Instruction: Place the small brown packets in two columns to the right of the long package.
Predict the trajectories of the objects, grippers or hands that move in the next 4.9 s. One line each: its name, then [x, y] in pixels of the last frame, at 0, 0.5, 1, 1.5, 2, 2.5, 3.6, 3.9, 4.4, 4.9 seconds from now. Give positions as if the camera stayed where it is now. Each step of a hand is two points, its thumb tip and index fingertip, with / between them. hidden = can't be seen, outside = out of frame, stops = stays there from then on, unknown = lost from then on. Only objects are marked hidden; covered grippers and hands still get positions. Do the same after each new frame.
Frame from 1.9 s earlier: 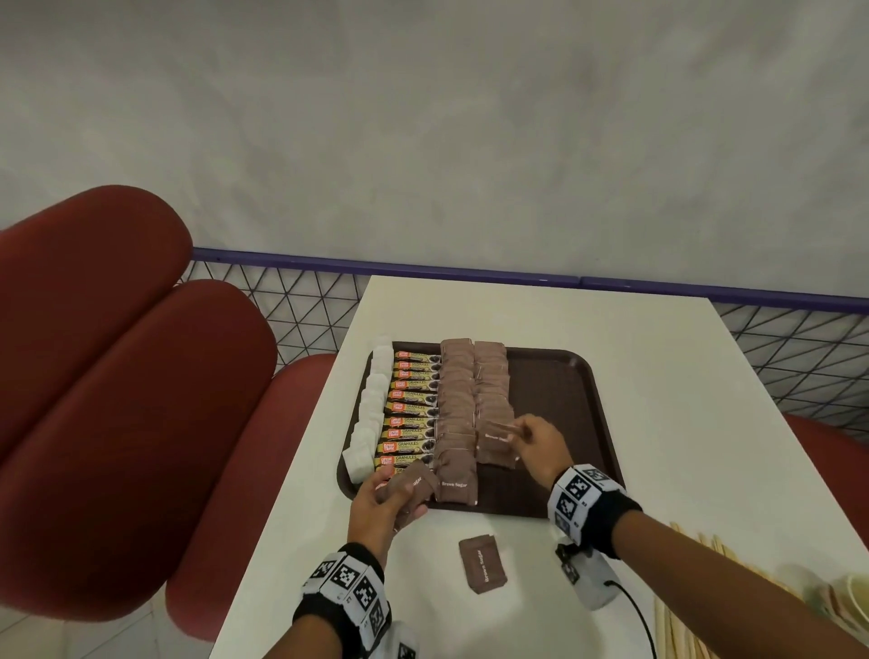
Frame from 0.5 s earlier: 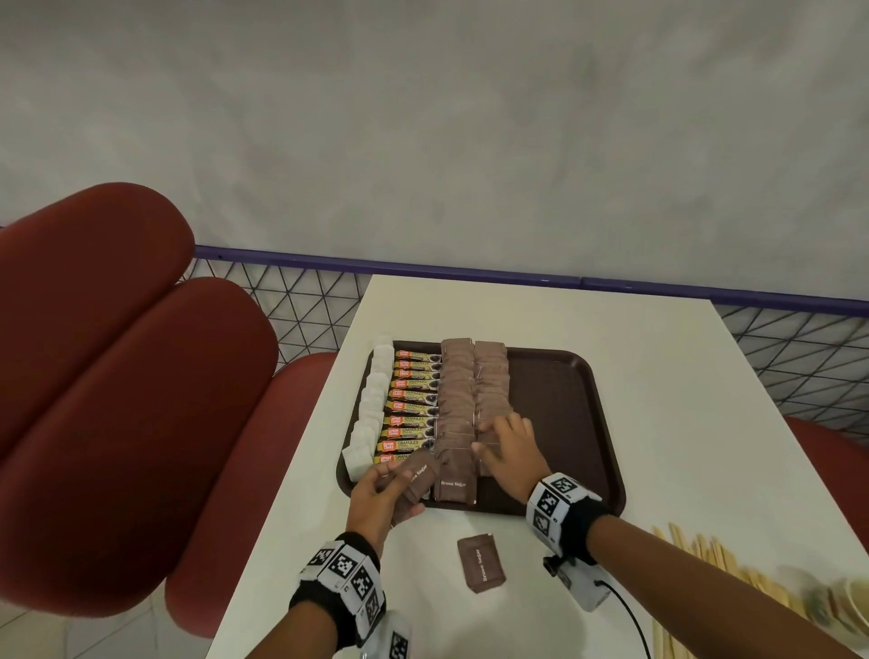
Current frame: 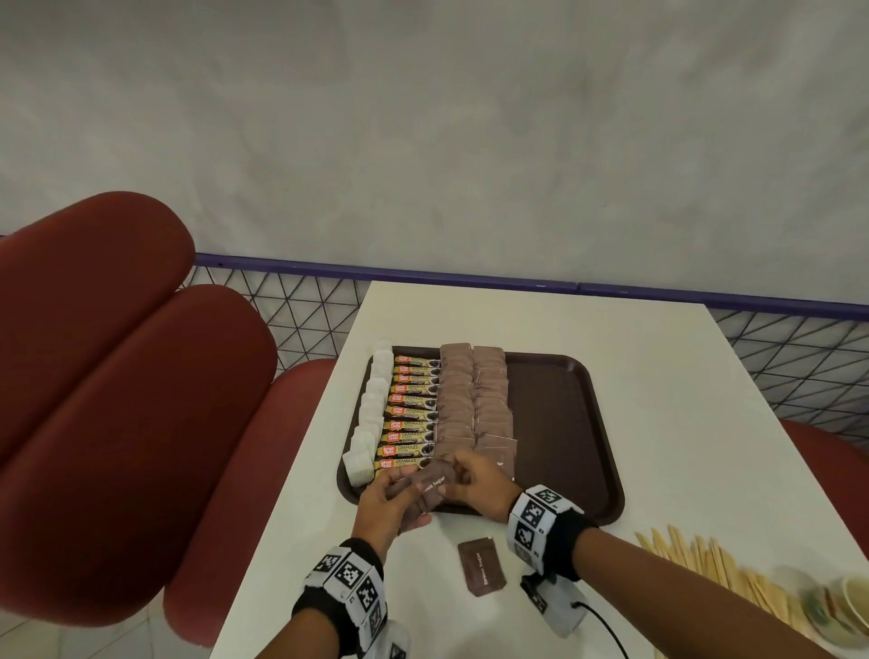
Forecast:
brown sugar packet: [434, 482] [513, 441] [496, 465] [491, 466] [498, 455] hidden hidden hidden hidden hidden
brown sugar packet: hidden [409, 500] [400, 492] [414, 494] [436, 487] [500, 462] [498, 475] [498, 475] [498, 475] hidden
brown sugar packet: [481, 567] [481, 567] [481, 567] [481, 567] [481, 567] [481, 567] [481, 567] [482, 569] [482, 512] [501, 477]
left hand: [422, 485]/[416, 471] [412, 485]/[417, 477] [400, 488]/[406, 471] [405, 487]/[411, 477] [427, 486]/[429, 472] [434, 502]/[437, 485] [439, 505]/[445, 497] [449, 516]/[454, 508] [466, 505]/[468, 501] [446, 484]/[449, 469]
right hand: [438, 489]/[437, 474] [518, 449]/[520, 442] [502, 469]/[507, 457] [495, 457]/[507, 437] [443, 491]/[439, 459] [515, 464]/[519, 461] [488, 518]/[484, 506] [487, 559]/[485, 536] [486, 514]/[491, 505] [511, 475]/[516, 470]

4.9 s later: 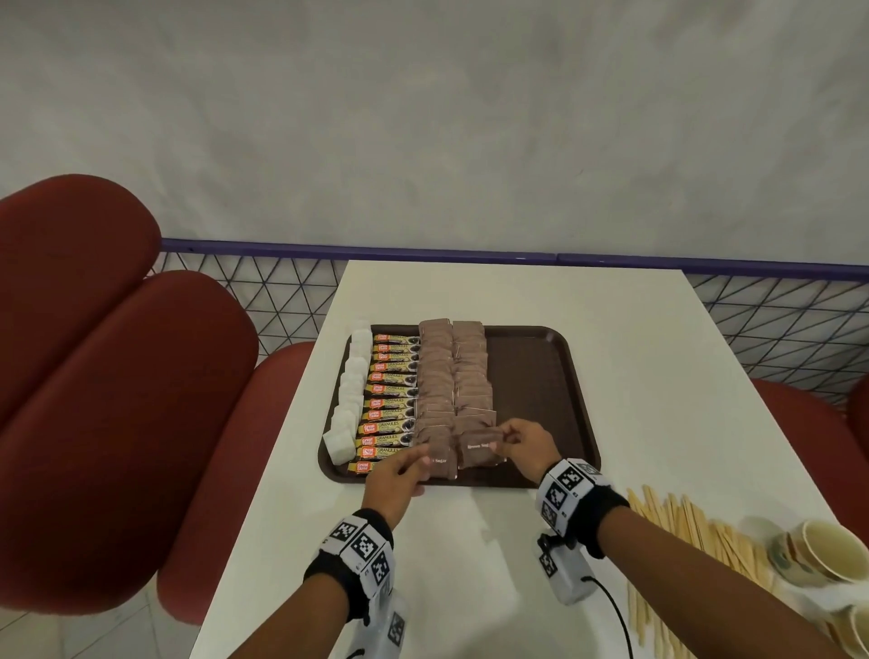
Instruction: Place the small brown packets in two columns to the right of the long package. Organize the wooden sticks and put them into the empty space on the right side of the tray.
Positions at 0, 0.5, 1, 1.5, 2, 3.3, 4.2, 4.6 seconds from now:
bunch of wooden sticks: [697, 543] [697, 543] [697, 543] [707, 577] [668, 563] [618, 570] [608, 562] [604, 558]
left hand: [425, 457]/[428, 443] [425, 468]/[432, 459] [493, 506]/[505, 502] [526, 533]/[547, 529] [532, 538]/[545, 515] [530, 600]/[520, 511] [499, 526]/[507, 515] [504, 540]/[508, 527]
right hand: [490, 445]/[494, 440] [492, 452]/[501, 447] [600, 483]/[653, 463] [639, 547]/[766, 560] [624, 572]/[672, 540] [583, 557]/[572, 525] [566, 550]/[560, 524] [573, 548]/[559, 522]

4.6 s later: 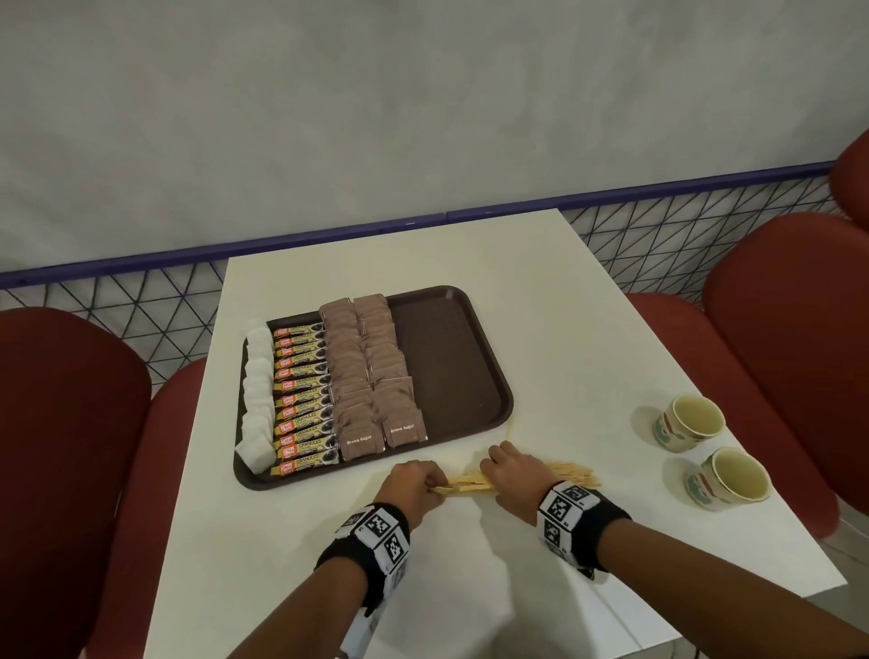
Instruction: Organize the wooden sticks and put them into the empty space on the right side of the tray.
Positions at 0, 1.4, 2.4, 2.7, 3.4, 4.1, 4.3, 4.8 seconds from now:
bunch of wooden sticks: [513, 480] [503, 382] [508, 418] [488, 425] [475, 368] [421, 356] [421, 354] [419, 366]
left hand: [440, 492]/[442, 480] [454, 467]/[453, 435] [477, 439]/[467, 446] [458, 444]/[451, 455] [418, 406]/[428, 411] [389, 384]/[427, 379] [387, 377]/[424, 372] [389, 386]/[425, 377]
right hand: [501, 480]/[486, 461] [490, 390]/[494, 378] [503, 393]/[505, 403] [481, 402]/[476, 411] [459, 346]/[478, 334] [387, 365]/[404, 343] [387, 366]/[403, 340] [386, 394]/[399, 363]

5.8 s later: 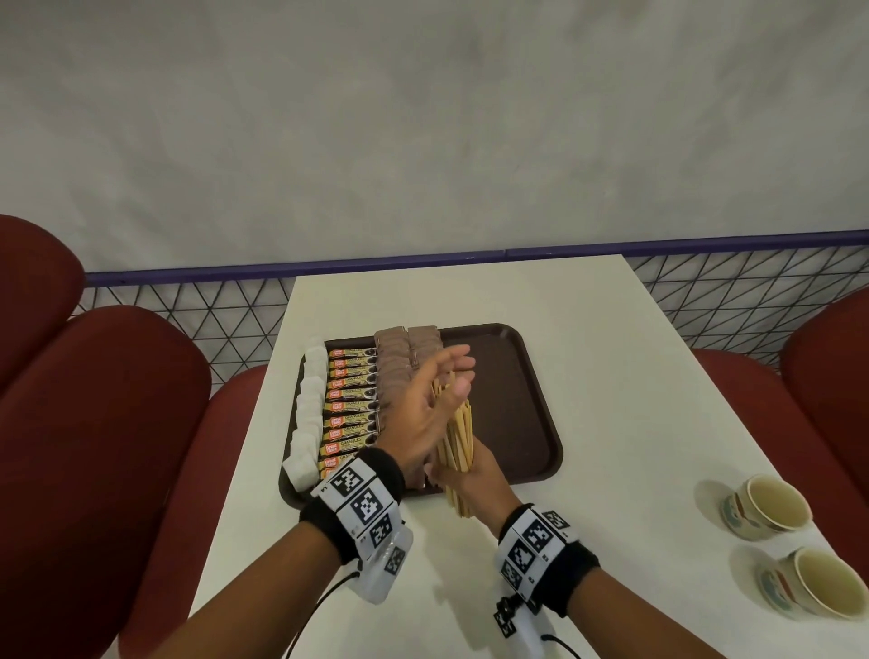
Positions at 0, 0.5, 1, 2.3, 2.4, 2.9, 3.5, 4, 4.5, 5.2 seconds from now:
bunch of wooden sticks: [455, 442] [457, 449] [465, 453] [460, 394] [458, 392] [452, 419] [452, 413] [448, 436] [463, 414] [448, 429]
left hand: [466, 375]/[469, 347] [476, 380]/[467, 330] [478, 392]/[488, 365] [417, 391]/[462, 391] [420, 394]/[462, 392] [428, 337]/[426, 304] [470, 363]/[436, 318] [456, 386]/[444, 353] [471, 366]/[445, 340] [466, 411]/[465, 414]
right hand: [425, 466]/[428, 438] [426, 467]/[424, 436] [429, 454]/[428, 422] [408, 398]/[428, 385] [407, 402]/[424, 388] [423, 435]/[426, 422] [431, 437]/[426, 413] [420, 461]/[425, 431] [457, 463]/[453, 445] [506, 578]/[514, 554]

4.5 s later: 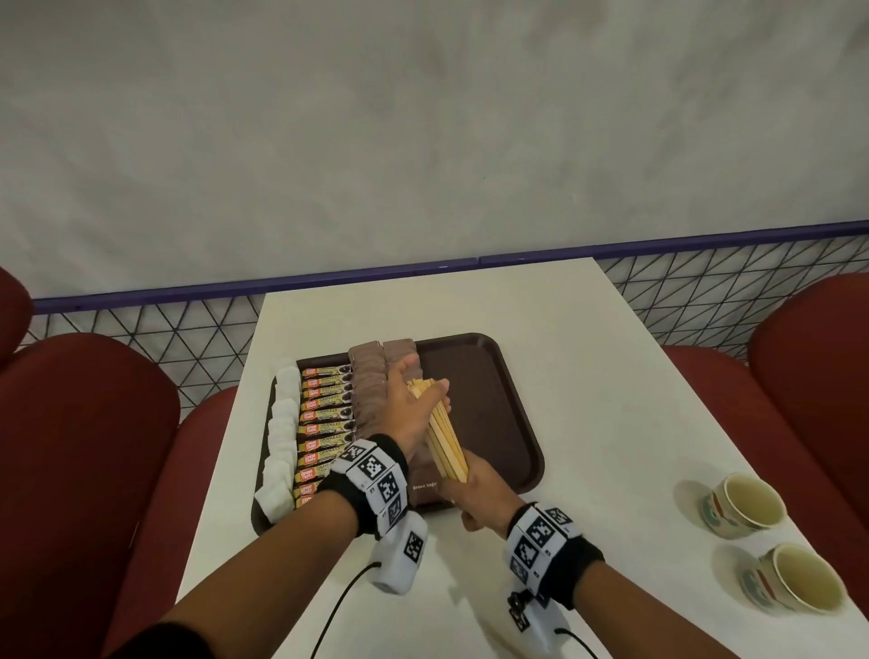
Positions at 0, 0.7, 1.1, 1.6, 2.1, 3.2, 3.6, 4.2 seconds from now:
bunch of wooden sticks: [440, 432] [426, 449] [411, 474] [408, 480] [438, 458] [497, 415] [491, 415] [481, 418]
single wooden stick: hidden outside [512, 584] [482, 484] [457, 447] hidden hidden hidden
left hand: [446, 383]/[418, 357] [444, 429]/[442, 433] [432, 452]/[431, 456] [423, 456]/[424, 458] [445, 438]/[450, 434] [504, 397]/[485, 409] [490, 399]/[479, 411] [466, 406]/[462, 414]
right hand: [436, 484]/[432, 465] [492, 601]/[499, 574] [516, 631]/[506, 612] [476, 464]/[477, 463] [451, 425]/[447, 426] [522, 403]/[507, 394] [504, 402]/[492, 396] [482, 411]/[471, 405]

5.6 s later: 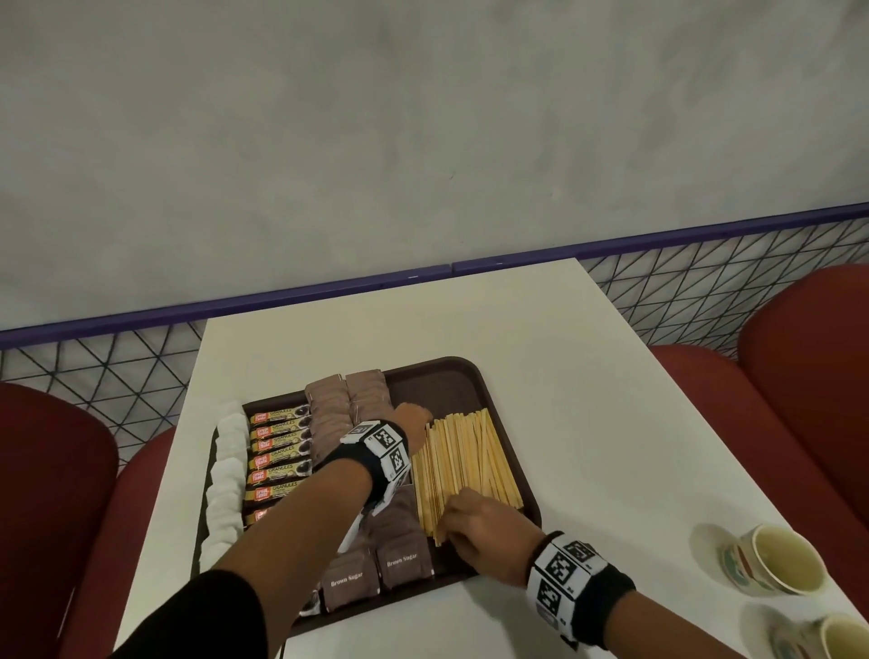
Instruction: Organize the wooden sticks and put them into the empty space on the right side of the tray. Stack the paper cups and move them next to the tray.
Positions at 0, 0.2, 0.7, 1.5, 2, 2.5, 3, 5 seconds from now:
bunch of wooden sticks: [463, 469] [464, 471] [464, 469] [460, 470] [464, 470] [465, 468] [453, 466] [406, 371]
dark brown tray: [357, 489] [357, 489] [357, 489] [357, 489] [357, 489] [357, 489] [357, 489] [330, 376]
left hand: [412, 423]/[424, 416] [413, 428]/[420, 420] [418, 426]/[433, 400] [442, 417]/[456, 393] [428, 419]/[447, 407] [413, 422]/[432, 413] [374, 397]/[382, 391] unknown
right hand: [454, 529]/[438, 527] [457, 549]/[440, 538] [483, 532]/[475, 522] [496, 557]/[477, 506] [488, 547]/[472, 543] [450, 546]/[431, 522] [497, 517]/[463, 495] [462, 407]/[464, 377]

